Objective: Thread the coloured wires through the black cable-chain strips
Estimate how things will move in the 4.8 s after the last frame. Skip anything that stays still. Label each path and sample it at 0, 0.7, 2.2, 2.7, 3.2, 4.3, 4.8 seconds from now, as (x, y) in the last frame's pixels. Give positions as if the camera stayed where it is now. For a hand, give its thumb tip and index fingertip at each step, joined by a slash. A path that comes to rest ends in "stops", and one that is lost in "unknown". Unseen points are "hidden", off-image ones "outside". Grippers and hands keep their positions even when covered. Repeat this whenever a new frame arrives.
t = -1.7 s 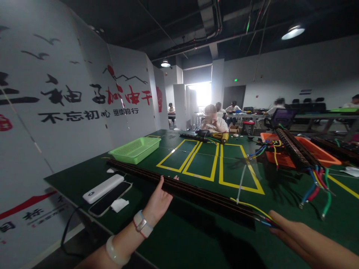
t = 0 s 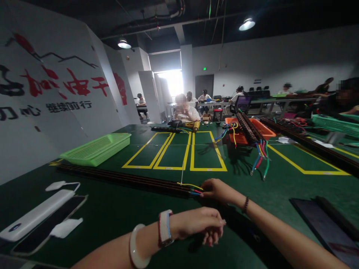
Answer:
long black strip with coloured wires: (132, 181) (129, 177) stops
left hand: (225, 223)/(221, 231) (210, 198)/(214, 213) (211, 206)/(219, 214) (211, 205)/(222, 217) (205, 199)/(209, 200) (201, 191)/(201, 193) (199, 190)/(206, 192)
right hand: (201, 196)/(202, 194) (197, 195)/(201, 199) (196, 197)/(197, 198) (197, 198)/(199, 199) (199, 197)/(202, 197) (203, 199)/(201, 196) (208, 200)/(210, 200)

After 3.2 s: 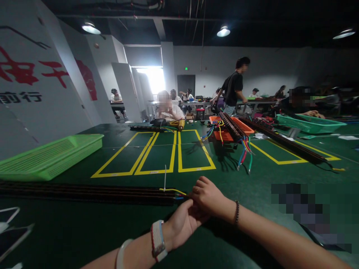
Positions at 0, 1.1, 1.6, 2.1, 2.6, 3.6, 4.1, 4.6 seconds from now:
long black strip with coloured wires: (96, 194) (98, 193) (97, 192) (106, 191) (106, 191) (104, 189) (105, 190) (113, 188)
left hand: (199, 203)/(204, 203) (194, 194)/(195, 196) (192, 193)/(200, 194) (193, 190)/(200, 195) (192, 191)/(200, 197) (191, 189)/(200, 194) (191, 191)/(200, 201) (195, 195)/(199, 198)
right hand: (192, 201)/(195, 200) (196, 203)/(195, 200) (202, 203)/(204, 202) (204, 196)/(208, 196) (200, 182)/(203, 181) (200, 200)/(208, 201) (199, 193)/(208, 195) (196, 200)/(205, 195)

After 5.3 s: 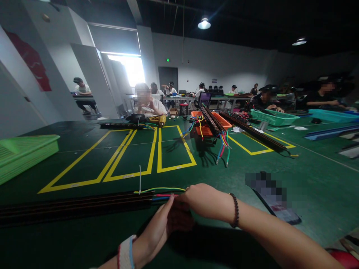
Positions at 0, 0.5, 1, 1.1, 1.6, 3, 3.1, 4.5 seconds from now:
long black strip with coloured wires: (59, 208) (56, 206) (41, 211) (41, 211) (37, 214) (37, 213) (37, 214) (34, 217)
left hand: (176, 198)/(185, 200) (179, 199)/(187, 217) (181, 203)/(187, 222) (181, 204)/(187, 222) (182, 204)/(187, 221) (171, 196)/(170, 199) (172, 197)/(171, 200) (169, 194)/(177, 200)
right hand: (188, 202)/(180, 204) (188, 206)/(185, 207) (173, 194)/(171, 185) (172, 196)/(170, 188) (168, 203)/(172, 203) (173, 210)/(170, 202) (174, 207)/(173, 203) (182, 183)/(186, 183)

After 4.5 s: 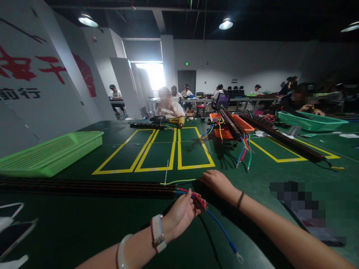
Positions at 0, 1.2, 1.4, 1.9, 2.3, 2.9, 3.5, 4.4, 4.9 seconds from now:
left hand: (191, 189)/(198, 195) (194, 191)/(198, 199) (193, 191)/(197, 199) (195, 191)/(199, 198) (193, 189)/(205, 198) (205, 198)/(212, 220) (204, 197)/(211, 217) (200, 192)/(211, 205) (191, 189)/(195, 190)
right hand: (202, 181)/(205, 181) (206, 194)/(200, 189) (205, 196)/(198, 190) (203, 205)/(201, 197) (208, 208)/(195, 196) (207, 205)/(205, 204) (195, 193)/(192, 187) (195, 193)/(196, 194) (192, 197)/(192, 195)

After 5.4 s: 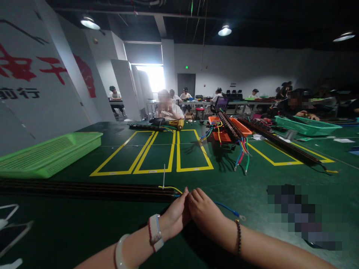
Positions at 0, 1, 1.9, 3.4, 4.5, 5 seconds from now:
long black strip with coloured wires: (96, 191) (98, 190) (99, 188) (100, 185) (99, 186) (98, 187)
left hand: (190, 189)/(193, 196) (188, 186)/(195, 196) (193, 193)/(198, 196) (193, 193)/(195, 197) (201, 201)/(201, 210) (201, 200)/(206, 219)
right hand: (190, 210)/(185, 198) (201, 200)/(202, 202) (196, 189)/(202, 189) (198, 179)/(208, 184) (207, 202)/(204, 205) (202, 181)/(199, 182)

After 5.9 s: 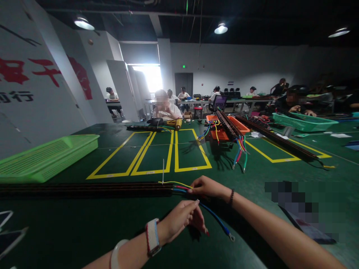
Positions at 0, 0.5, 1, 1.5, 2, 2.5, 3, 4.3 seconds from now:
left hand: (199, 200)/(203, 219) (192, 191)/(199, 197) (192, 193)/(197, 194) (192, 193)/(193, 196) (191, 191)/(195, 196) (191, 191)/(196, 198) (192, 192)/(198, 197) (190, 191)/(194, 198)
right hand: (189, 193)/(191, 195) (191, 194)/(194, 195) (189, 207)/(185, 200) (197, 201)/(199, 200) (196, 208)/(197, 205) (202, 179)/(204, 179) (198, 184)/(198, 180) (197, 189)/(206, 190)

